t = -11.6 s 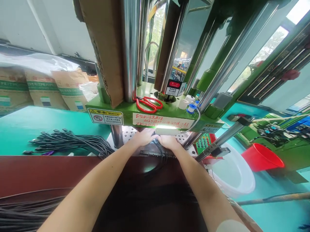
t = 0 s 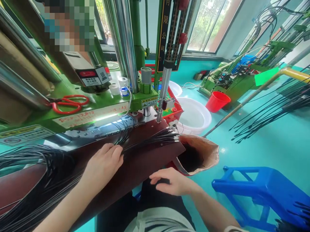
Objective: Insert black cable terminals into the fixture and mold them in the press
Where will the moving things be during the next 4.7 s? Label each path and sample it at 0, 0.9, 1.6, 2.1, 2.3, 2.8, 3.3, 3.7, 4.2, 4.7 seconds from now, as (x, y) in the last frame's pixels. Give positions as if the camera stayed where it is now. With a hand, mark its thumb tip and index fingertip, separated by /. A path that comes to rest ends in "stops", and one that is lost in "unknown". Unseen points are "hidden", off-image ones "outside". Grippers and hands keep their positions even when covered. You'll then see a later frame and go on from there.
slotted metal fixture bar: hidden hidden hidden hidden (138, 131) (156, 132) (154, 132) stops
bunch of black cables with metal terminals: (121, 152) (152, 153) (149, 166) (130, 155) (128, 156) (147, 150) (153, 150) (149, 148) stops
left hand: (122, 153)/(120, 154) (153, 179)/(158, 174) (156, 154)/(157, 158) (137, 147)/(133, 155) (135, 150)/(133, 155) (154, 148)/(153, 154) (160, 147)/(158, 153) (155, 145)/(154, 150) (159, 145)/(155, 150) (158, 145)/(153, 151)
right hand: (157, 188)/(148, 178) (145, 158)/(134, 162) (135, 154)/(124, 149) (142, 126)/(136, 124) (146, 132)/(141, 130) (164, 140)/(159, 136) (164, 142)/(159, 137) stops

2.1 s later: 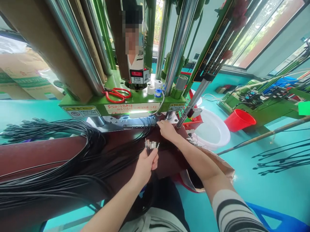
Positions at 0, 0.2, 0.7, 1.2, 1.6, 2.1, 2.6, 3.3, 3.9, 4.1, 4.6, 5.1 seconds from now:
slotted metal fixture bar: hidden (158, 132) (176, 137) (175, 137) (174, 137) (174, 137) (173, 137) (171, 137) (169, 139) (170, 139) (168, 140) (166, 141)
bunch of black cables with metal terminals: (151, 152) (150, 152) (166, 152) (171, 153) (169, 151) (169, 149) (168, 149) (165, 147) (162, 150) (163, 151) (163, 152) (162, 154)
left hand: (159, 147)/(153, 152) (158, 148)/(153, 152) (174, 152)/(171, 158) (180, 153)/(176, 158) (175, 149)/(173, 154) (179, 150)/(173, 154) (178, 150)/(171, 155) (171, 145)/(167, 149) (164, 143)/(162, 147) (166, 144)/(162, 148) stops
right hand: (162, 128)/(158, 124) (165, 134)/(161, 131) (184, 147)/(178, 142) (183, 149)/(178, 142) (182, 150)/(177, 142) (182, 149)/(177, 141) (182, 149)/(176, 142) (181, 150)/(176, 142) (179, 151)/(174, 144) (180, 151)/(175, 143) (179, 152)/(173, 144) (177, 155)/(172, 145)

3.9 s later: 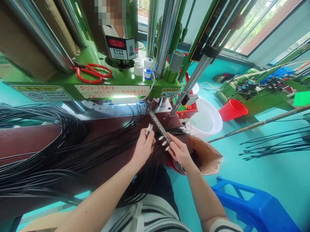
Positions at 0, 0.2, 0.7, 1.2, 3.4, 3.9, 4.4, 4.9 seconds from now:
slotted metal fixture bar: (161, 128) (161, 129) (159, 129) (157, 131) hidden (184, 133) (190, 148) (163, 130)
bunch of black cables with metal terminals: (153, 140) (153, 141) (154, 142) (153, 144) (151, 147) (175, 143) (179, 153) (161, 143)
left hand: (155, 132)/(152, 136) (156, 133)/(152, 137) (158, 134)/(152, 139) (156, 134)/(151, 139) (145, 132)/(146, 137) (119, 107)/(127, 110) (180, 133)/(182, 136) (134, 133)/(135, 132)

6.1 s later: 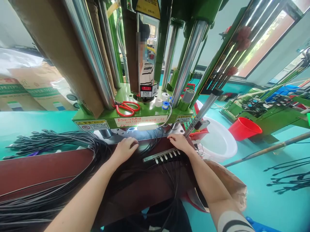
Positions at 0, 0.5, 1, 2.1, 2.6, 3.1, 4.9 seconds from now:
bunch of black cables in a metal fixture: (155, 137) (155, 137) (155, 137) (155, 137) (155, 137) (147, 128) (156, 131)
left hand: (137, 144)/(138, 145) (137, 145)/(137, 145) (137, 145)/(137, 145) (137, 145)/(138, 145) (137, 144)/(138, 145) (137, 144)/(138, 144) (159, 127)/(163, 127)
right hand: (171, 138)/(167, 137) (171, 138)/(167, 137) (171, 138)/(167, 138) (172, 138)/(167, 138) (139, 108)/(140, 104) (148, 122)/(147, 120) unknown

